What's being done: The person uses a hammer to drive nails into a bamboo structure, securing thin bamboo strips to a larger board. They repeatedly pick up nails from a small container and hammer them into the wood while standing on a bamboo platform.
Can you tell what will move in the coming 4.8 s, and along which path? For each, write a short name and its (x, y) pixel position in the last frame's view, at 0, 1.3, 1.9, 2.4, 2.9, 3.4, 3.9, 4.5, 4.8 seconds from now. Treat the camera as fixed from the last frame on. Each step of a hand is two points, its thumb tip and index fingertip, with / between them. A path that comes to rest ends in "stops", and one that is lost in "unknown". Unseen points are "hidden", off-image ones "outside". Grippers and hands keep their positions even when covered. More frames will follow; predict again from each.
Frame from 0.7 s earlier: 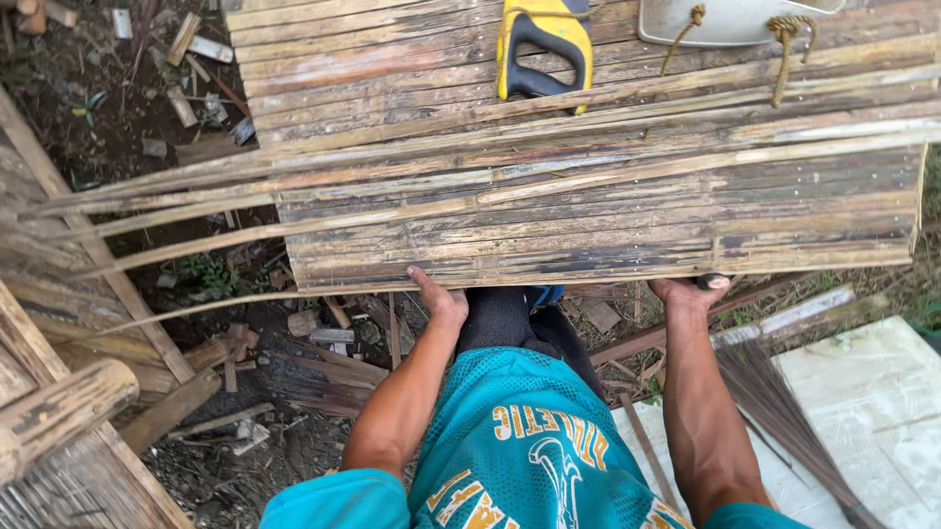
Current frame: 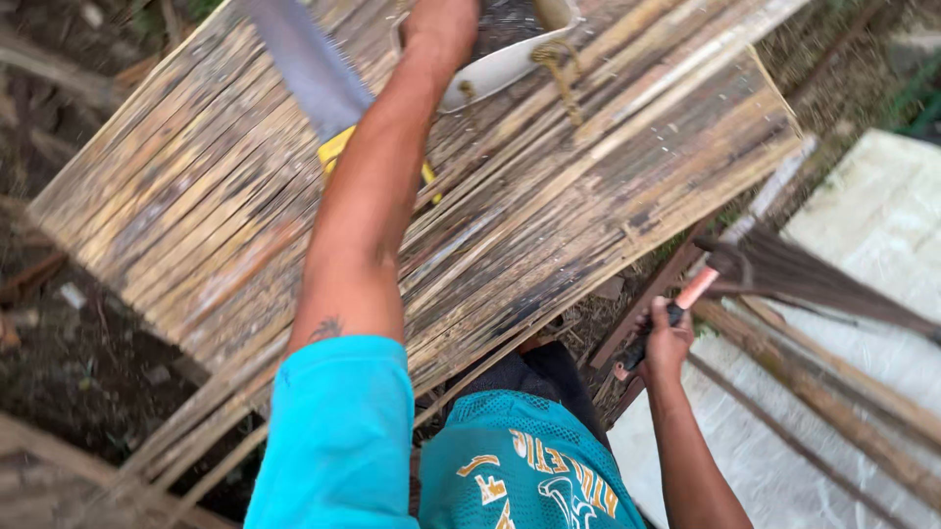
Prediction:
claw hammer with orange and black handle: (682, 303) (512, 373) (515, 348) (493, 336) (500, 328) (534, 368) (503, 349) (532, 377) (528, 404)
right hand: (658, 296)/(661, 302) (512, 376)/(497, 369) (499, 352)/(491, 344) (498, 351)/(487, 347) (494, 336)/(487, 333) (517, 350)/(509, 350) (514, 349)/(502, 354) (533, 371)/(522, 382) (526, 397)/(515, 401)

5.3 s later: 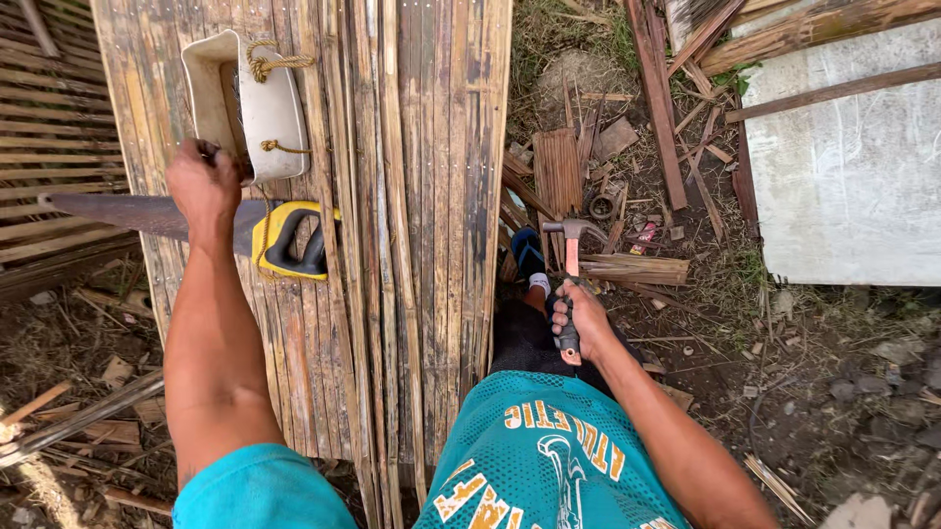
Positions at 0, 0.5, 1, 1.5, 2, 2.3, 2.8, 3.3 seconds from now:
claw hammer with orange and black handle: (570, 282) (572, 307) (568, 345) (568, 357) (532, 353) (526, 356) (557, 364) (508, 354)
small metal nail: hidden (504, 315) (497, 350) (497, 279) (489, 276) (487, 285) (484, 301) hidden
left hand: (219, 151)/(213, 148) (494, 307)/(486, 301) (494, 351)/(492, 337) (483, 289)/(488, 276) (472, 283)/(472, 276) (474, 306)/(484, 290) (462, 386)/(465, 379) (464, 388)/(475, 372)
right hand: (568, 282)/(563, 294) (554, 329)/(549, 321) (550, 358)/(550, 363) (552, 369)/(554, 371) (513, 367)/(513, 371) (514, 366)/(517, 372) (531, 373)/(533, 375) (501, 368)/(505, 374)

